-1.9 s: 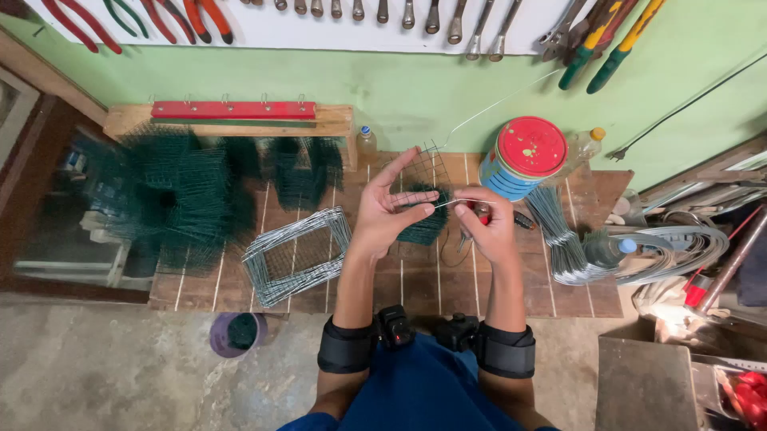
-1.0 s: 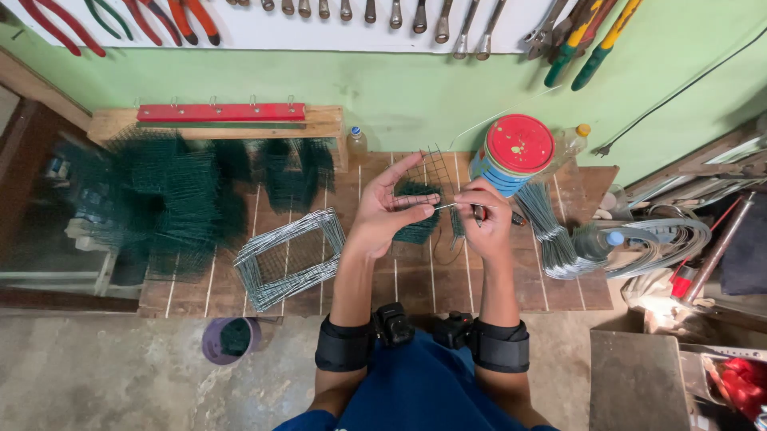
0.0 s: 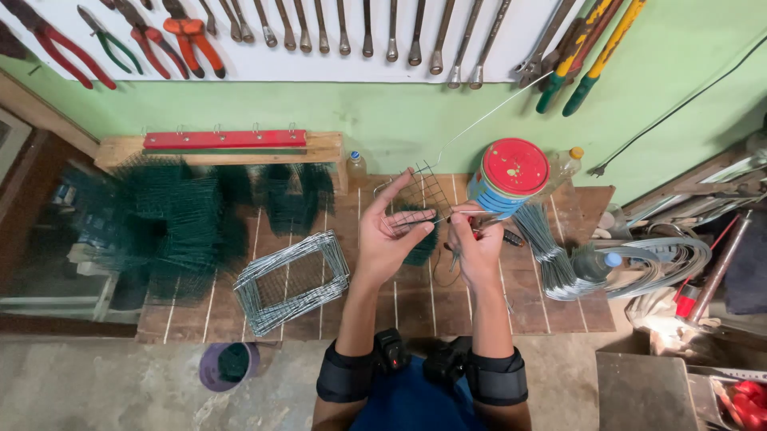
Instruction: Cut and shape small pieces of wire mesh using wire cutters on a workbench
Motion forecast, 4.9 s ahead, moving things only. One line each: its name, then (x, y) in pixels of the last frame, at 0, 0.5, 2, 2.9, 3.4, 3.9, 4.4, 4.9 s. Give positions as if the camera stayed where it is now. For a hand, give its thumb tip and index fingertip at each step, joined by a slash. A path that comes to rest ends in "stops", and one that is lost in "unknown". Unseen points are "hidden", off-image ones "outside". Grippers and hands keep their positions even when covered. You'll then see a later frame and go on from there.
small wire mesh piece: (421, 194) (421, 194) (415, 195) (420, 201) (419, 197) (406, 189) (413, 200) (412, 204)
bent silver wire frame: (448, 217) (451, 216) (446, 217) (453, 222) (451, 219) (437, 194) (441, 204) (440, 208)
red and black pliers: (475, 230) (474, 226) (468, 238) (471, 233) (471, 212) (443, 225) (445, 234) (443, 238)
left hand: (427, 227)/(407, 176) (431, 228)/(411, 179) (420, 231)/(401, 176) (423, 230)/(413, 184) (423, 226)/(412, 180) (413, 209)/(399, 177) (416, 216)/(410, 194) (417, 220)/(411, 195)
right hand: (455, 216)/(454, 209) (459, 216)/(459, 211) (454, 225)/(452, 222) (450, 224)/(458, 223) (452, 221)/(460, 207) (454, 210)/(435, 217) (456, 210)/(435, 226) (453, 213)/(437, 234)

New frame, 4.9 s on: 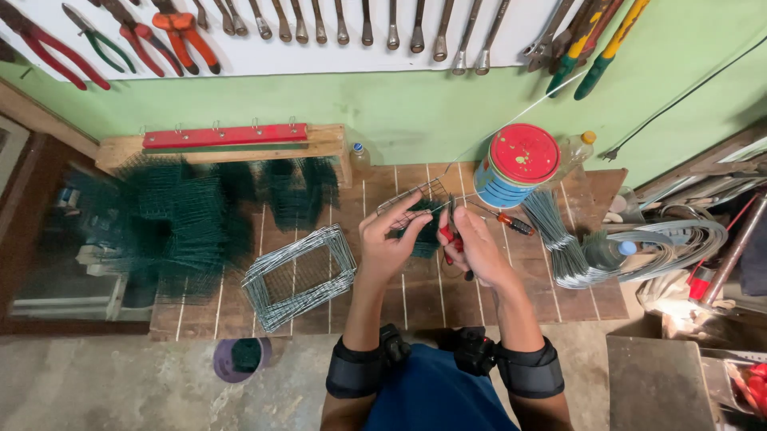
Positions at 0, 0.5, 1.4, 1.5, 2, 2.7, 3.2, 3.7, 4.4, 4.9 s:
small wire mesh piece: (419, 200) (415, 197) (413, 215) (413, 213) (412, 215) (410, 211) (413, 216) (414, 218) (425, 221) (414, 209)
red and black pliers: (452, 233) (451, 236) (480, 224) (480, 226) (476, 222) (473, 226) (456, 234) (458, 235) (457, 239) (444, 233)
left hand: (424, 216)/(418, 191) (428, 224)/(403, 180) (432, 226)/(419, 201) (429, 225)/(418, 202) (428, 227)/(415, 200) (424, 224)/(404, 197) (424, 228)/(413, 211) (429, 227)/(424, 215) (431, 229)/(433, 222) (419, 221)/(422, 206)
right hand: (462, 208)/(445, 229) (462, 216)/(445, 234) (474, 211)/(471, 219) (476, 215)/(468, 215) (463, 212)/(455, 211) (460, 212)/(457, 206) (461, 223)/(441, 229) (463, 223)/(450, 244) (466, 218)/(449, 235) (451, 208)/(435, 229)

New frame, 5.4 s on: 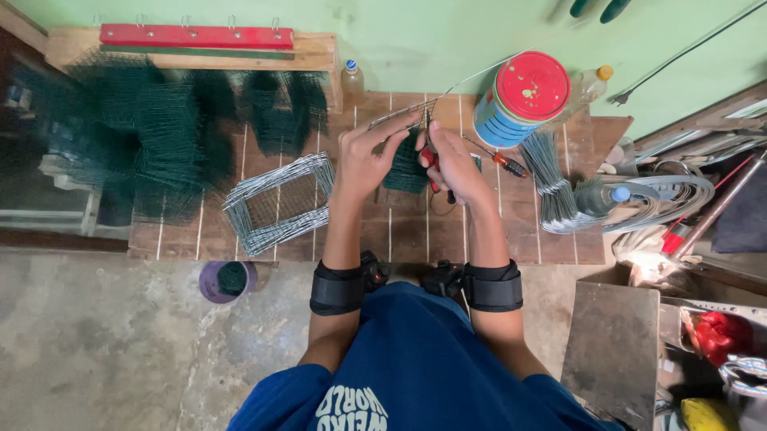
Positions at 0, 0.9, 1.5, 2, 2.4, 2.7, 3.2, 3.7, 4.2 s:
small wire mesh piece: (405, 115) (399, 100) (408, 106) (410, 109) (413, 111) (414, 111) (410, 112) (406, 108) (401, 102)
bent silver wire frame: (431, 105) (427, 108) (435, 109) (437, 112) (439, 114) (440, 117) (439, 124) (439, 127) (437, 131)
left hand: (406, 132)/(411, 110) (404, 120)/(397, 83) (410, 123)/(407, 90) (412, 126)/(411, 95) (414, 129)/(413, 97) (416, 132)/(415, 98) (417, 138)/(410, 98) (415, 140)/(398, 88) (412, 142)/(391, 86)
right hand: (438, 122)/(421, 148) (446, 113)/(418, 133) (449, 111)/(422, 134) (450, 115)/(423, 137) (451, 115)/(426, 139) (453, 120)/(429, 142) (454, 122)/(430, 148) (452, 131)/(436, 156) (449, 133)/(450, 160)

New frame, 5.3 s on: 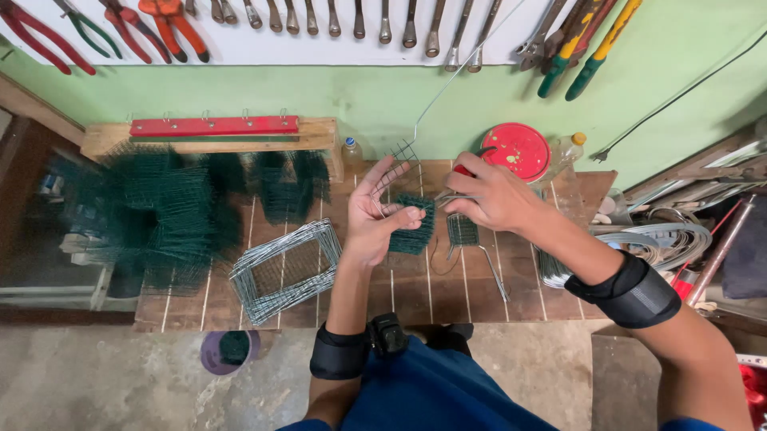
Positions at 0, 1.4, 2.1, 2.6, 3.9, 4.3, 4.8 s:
small wire mesh piece: (397, 175) (410, 182) (415, 188) (377, 165) (428, 186) (456, 179) (467, 180)
bent silver wire frame: (436, 200) (449, 213) (447, 218) (416, 186) (473, 222) (495, 194) (510, 203)
red and black pliers: (461, 177) (479, 171) (474, 169) (458, 155) (510, 195) (516, 196) (532, 203)
left hand: (413, 213)/(392, 157) (426, 221)/(400, 162) (426, 232)/(411, 166) (396, 200)/(365, 152) (424, 202)/(426, 196) (442, 198)/(442, 192) (471, 204)/(464, 189)
right hand: (445, 214)/(452, 187) (457, 213)/(469, 179) (450, 209)/(476, 185) (426, 191)/(446, 150) (495, 183)/(491, 184) (506, 189)/(498, 188) (525, 192)/(513, 201)

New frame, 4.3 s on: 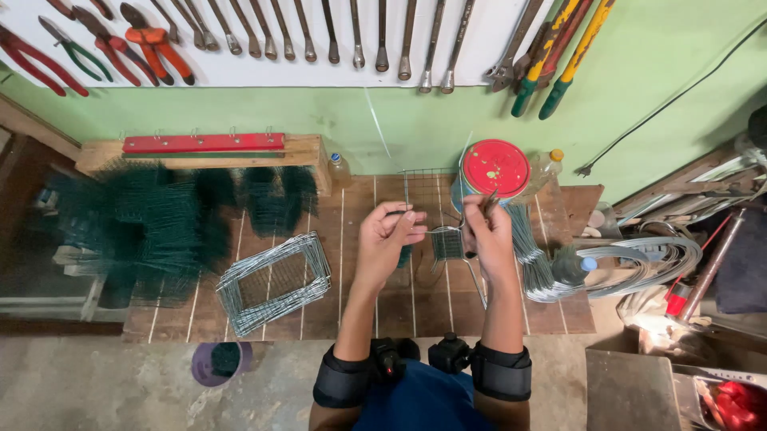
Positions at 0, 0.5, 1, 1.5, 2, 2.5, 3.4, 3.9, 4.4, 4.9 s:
small wire mesh piece: (424, 196) (435, 197) (433, 196) (435, 183) (438, 187) (437, 188) (435, 188) (437, 190) (449, 189) (453, 190)
bent silver wire frame: (461, 211) (477, 219) (483, 212) (485, 208) (488, 206) (489, 203) (488, 205) (491, 204) (502, 204) (511, 209)
red and black pliers: (482, 213) (498, 219) (504, 221) (501, 223) (502, 222) (501, 222) (499, 240) (500, 246) (511, 237) (513, 243)
left hand: (410, 215)/(411, 209) (438, 221)/(432, 206) (438, 221)/(429, 204) (441, 214)/(431, 197) (444, 216)/(437, 200) (444, 215)/(435, 200) (442, 215)/(435, 201) (446, 216)/(439, 204) (458, 216)/(452, 202) (467, 219)/(460, 205)
right hand: (472, 206)/(465, 205) (491, 209)/(481, 218) (491, 207)/(487, 201) (478, 217)/(487, 195) (483, 214)/(488, 191) (482, 213)/(484, 187) (472, 231)/(475, 219) (478, 233)/(476, 220) (486, 230)/(488, 224) (490, 232)/(490, 229)

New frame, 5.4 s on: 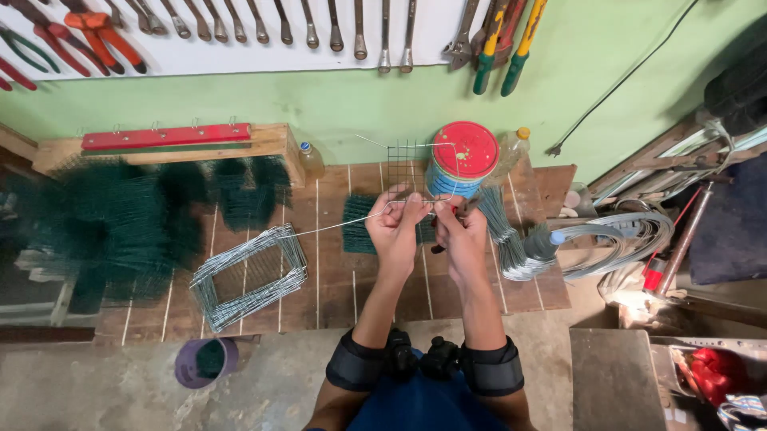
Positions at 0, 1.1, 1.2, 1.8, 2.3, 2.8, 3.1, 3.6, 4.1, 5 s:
small wire mesh piece: (406, 171) (395, 176) (392, 173) (383, 166) (388, 168) (389, 170) (397, 174) (396, 166) (396, 174) (399, 189)
bent silver wire frame: (455, 182) (430, 177) (426, 175) (421, 171) (426, 173) (428, 175) (434, 177) (436, 171) (428, 172) (430, 181)
red and black pliers: (459, 215) (432, 208) (433, 208) (435, 196) (434, 212) (433, 211) (440, 207) (444, 200) (426, 228) (427, 235)
left hand: (416, 197)/(408, 186) (406, 203)/(394, 191) (402, 201)/(390, 190) (396, 192)/(385, 176) (405, 196)/(390, 180) (404, 198)/(391, 181) (406, 200)/(394, 181) (408, 196)/(397, 176) (408, 195)/(395, 181) (413, 201)/(407, 194)
right hand: (440, 205)/(438, 203) (418, 203)/(421, 201) (416, 203)/(415, 200) (435, 197)/(425, 187) (423, 199)/(420, 192) (422, 200)/(424, 197) (425, 200)/(432, 192) (430, 196)/(435, 183) (435, 197)/(416, 219) (433, 201)/(421, 229)

